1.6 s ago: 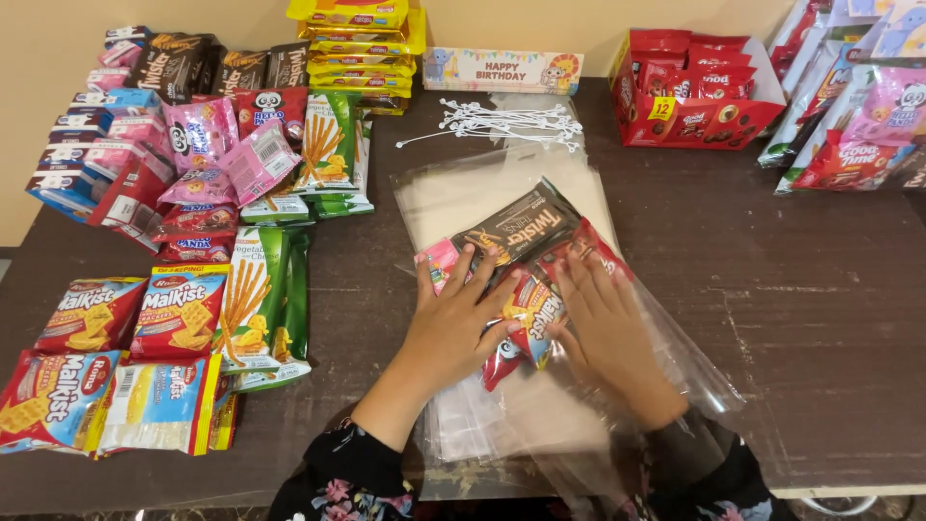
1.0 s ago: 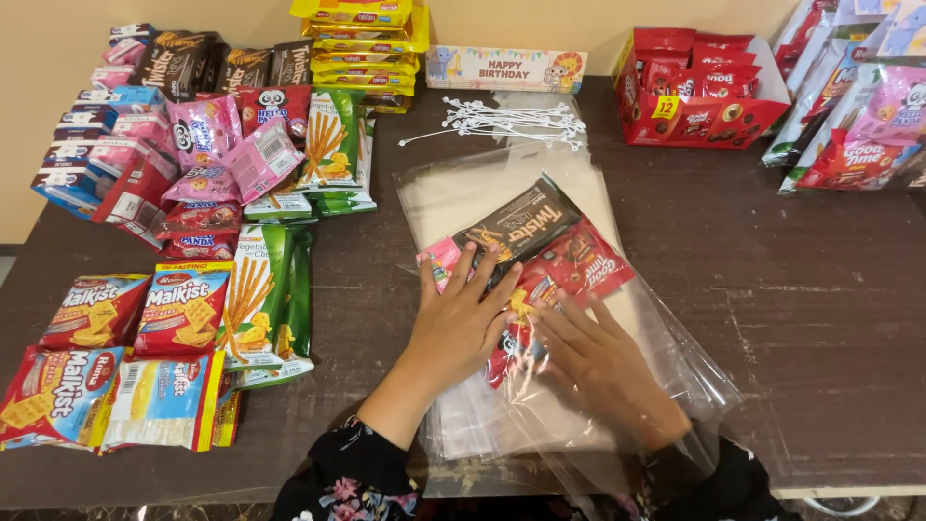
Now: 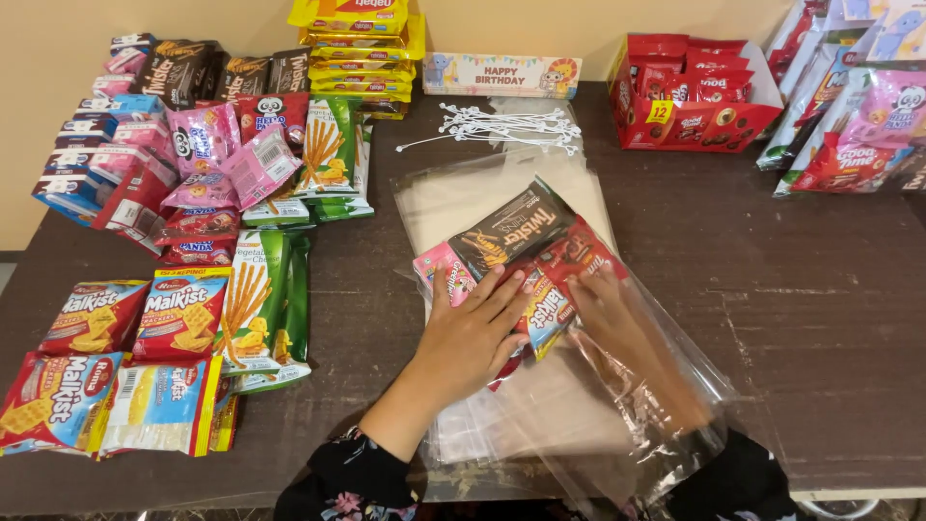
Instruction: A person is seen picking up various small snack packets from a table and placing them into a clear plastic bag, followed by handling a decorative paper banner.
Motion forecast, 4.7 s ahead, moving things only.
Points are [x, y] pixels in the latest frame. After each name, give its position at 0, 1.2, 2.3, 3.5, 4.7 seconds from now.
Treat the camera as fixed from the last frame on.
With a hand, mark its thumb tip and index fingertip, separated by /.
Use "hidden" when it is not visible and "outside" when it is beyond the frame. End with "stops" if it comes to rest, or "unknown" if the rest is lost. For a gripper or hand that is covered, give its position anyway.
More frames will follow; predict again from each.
left hand: [529, 337]/[531, 294] [528, 336]/[530, 293] [550, 282]/[547, 266] [537, 298]/[536, 266] [513, 275]/[514, 239]
right hand: [576, 312]/[573, 281] [564, 324]/[569, 270] [587, 322]/[582, 312] [560, 340]/[558, 290] [559, 336]/[553, 283]

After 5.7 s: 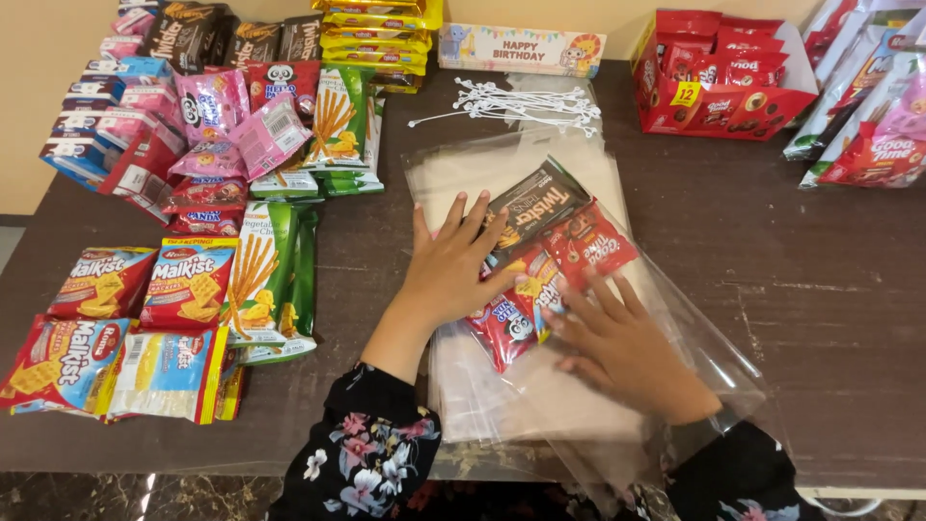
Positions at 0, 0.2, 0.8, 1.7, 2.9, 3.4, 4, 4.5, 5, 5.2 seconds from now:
left hand: [523, 280]/[505, 216] [523, 278]/[504, 216] [527, 270]/[508, 209] [520, 263]/[508, 210] [517, 265]/[505, 216] [521, 268]/[505, 215] [548, 289]/[536, 229] [552, 293]/[544, 235] [554, 297]/[556, 256] [552, 293]/[556, 260]
right hand: [552, 365]/[539, 311] [558, 379]/[546, 322] [537, 398]/[514, 359] [589, 378]/[569, 360] [542, 329]/[531, 285] [545, 325]/[527, 288] [549, 334]/[540, 278] [562, 299]/[571, 246] [557, 291]/[558, 251] [553, 287]/[558, 239]

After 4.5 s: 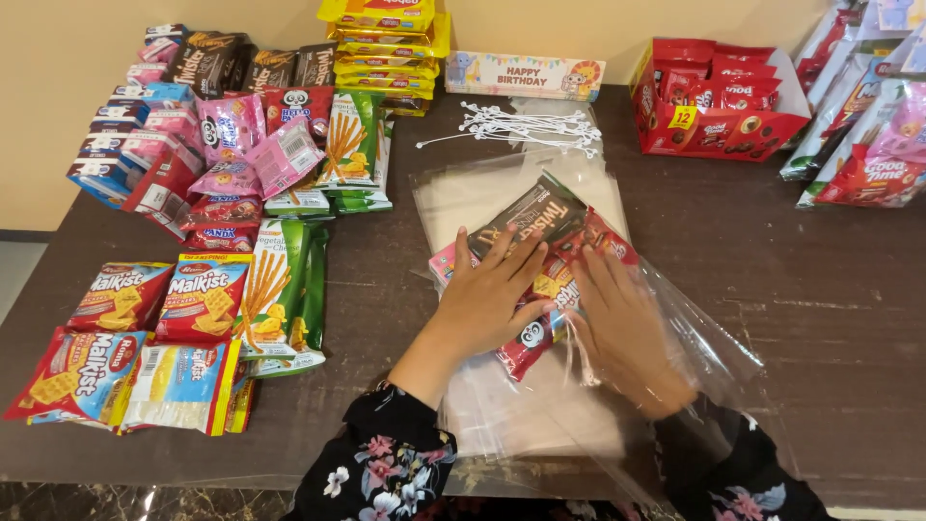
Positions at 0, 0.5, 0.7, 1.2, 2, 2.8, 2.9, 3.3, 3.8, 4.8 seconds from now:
left hand: [554, 307]/[546, 251] [556, 311]/[558, 271] [554, 306]/[557, 275] [554, 306]/[553, 270] [569, 290]/[562, 247] [565, 291]/[562, 248] [568, 294]/[566, 250] [562, 294]/[564, 254] [560, 293]/[563, 253] [587, 332]/[585, 275]
right hand: [564, 313]/[571, 261] [559, 306]/[560, 266] [554, 302]/[559, 254] [573, 328]/[580, 268] [572, 327]/[579, 267] [579, 351]/[584, 284] [582, 355]/[581, 290] [589, 349]/[596, 282] [589, 337]/[598, 279] [654, 407]/[654, 347]

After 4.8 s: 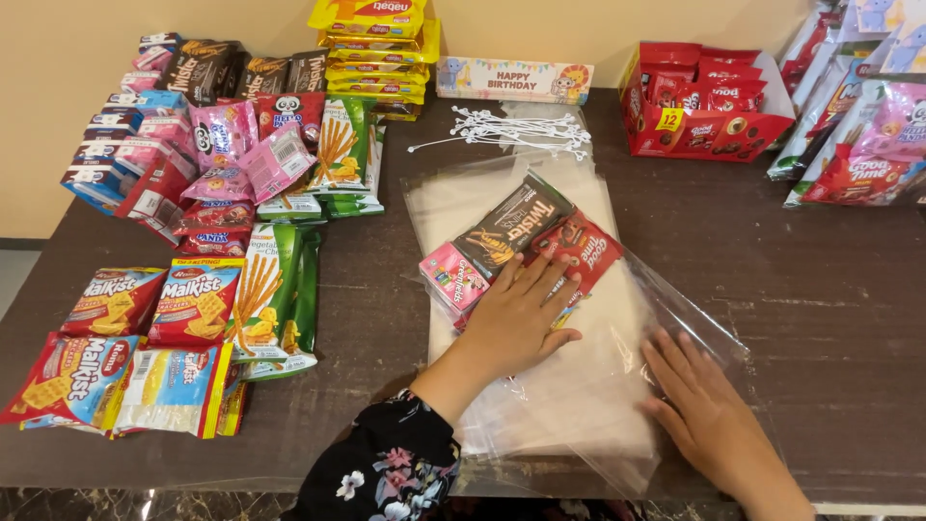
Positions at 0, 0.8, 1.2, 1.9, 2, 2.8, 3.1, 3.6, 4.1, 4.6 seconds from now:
clear plastic bag of snacks: [564, 318] [532, 324] stops
left hand: [580, 332]/[578, 275] [449, 307]/[426, 257] [451, 344]/[420, 295] [439, 346]/[423, 298] [438, 343]/[422, 297] [498, 276]/[494, 264] [504, 282]/[495, 258] [499, 280]/[491, 254] [504, 319]/[495, 259] [437, 337]/[419, 300]
right hand: [647, 407]/[647, 346] outside/[548, 510] [637, 327]/[641, 315] [624, 337]/[633, 315] [628, 333]/[636, 313] [613, 249]/[615, 239] [599, 257]/[596, 247] [605, 258]/[606, 251] [626, 330]/[623, 280] [629, 345]/[621, 339]

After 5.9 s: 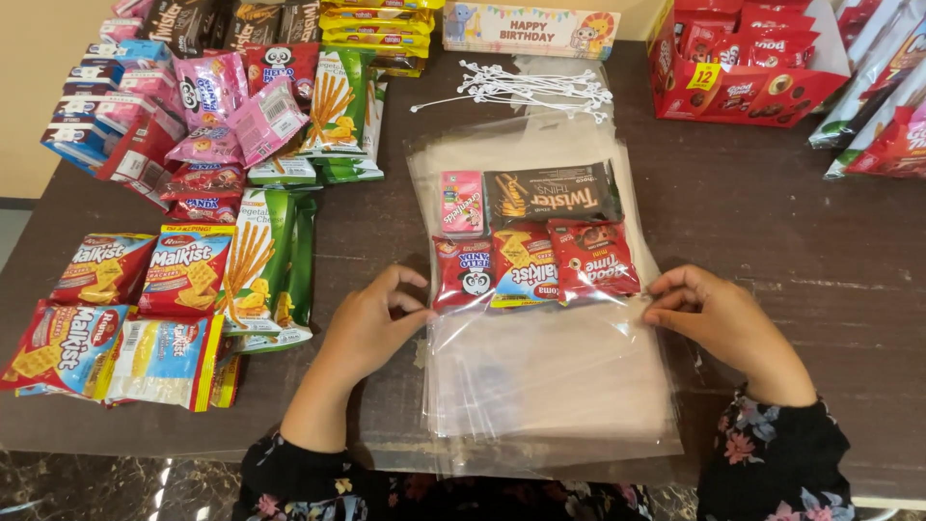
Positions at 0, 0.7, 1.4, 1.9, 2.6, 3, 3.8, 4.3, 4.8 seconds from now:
clear plastic bag of snacks: [538, 297] [537, 298] [575, 303] [541, 302] stops
red and blue Malkist cracker packet: [524, 266] [522, 268] [565, 277] [532, 266] stops
red Good Time cookie packet: [593, 260] [591, 263] [630, 257] [600, 269] [603, 263] stops
left hand: [432, 315]/[421, 290] [428, 303]/[410, 286] [479, 348]/[456, 286] [434, 300]/[418, 259] [452, 301]/[439, 261] [454, 301]/[435, 284] [447, 313]/[440, 277] [436, 296]/[423, 275] [440, 333]/[436, 278]
right hand: [650, 315]/[652, 300] [641, 312]/[654, 306] [678, 294]/[678, 265] [643, 320]/[642, 293] [642, 316]/[644, 285] [637, 315]/[640, 287] [648, 319]/[647, 286] [653, 310]/[659, 296] [658, 337]/[657, 292]

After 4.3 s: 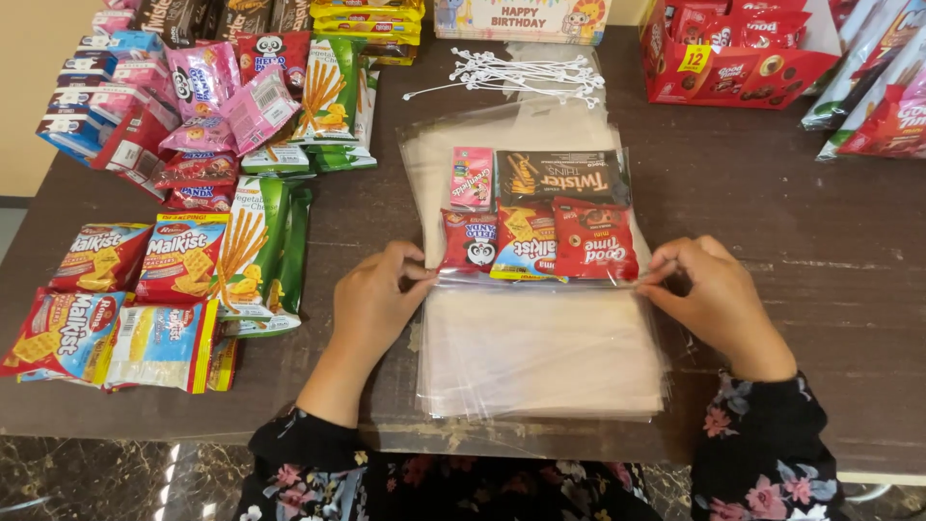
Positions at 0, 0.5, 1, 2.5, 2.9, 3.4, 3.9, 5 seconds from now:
clear plastic bag of snacks: [538, 278] [538, 279] [538, 279] [537, 282] [539, 281] [537, 274] [518, 261] [531, 240]
red Good Time cookie packet: [595, 239] [593, 241] [593, 243] [593, 243] [593, 245] [593, 242] [579, 244] [597, 267]
left hand: [431, 281]/[418, 260] [435, 316]/[430, 263] [426, 308]/[402, 289] [421, 332]/[423, 338] [424, 348]/[433, 312] [422, 226]/[432, 207] [397, 131]/[407, 129] [411, 137]/[428, 137]
right hand: [646, 292]/[652, 278] [651, 319]/[650, 275] [653, 314]/[676, 303] [667, 338]/[689, 319] [664, 343]/[682, 318] [683, 316]/[668, 294] [585, 120]/[586, 101] outside

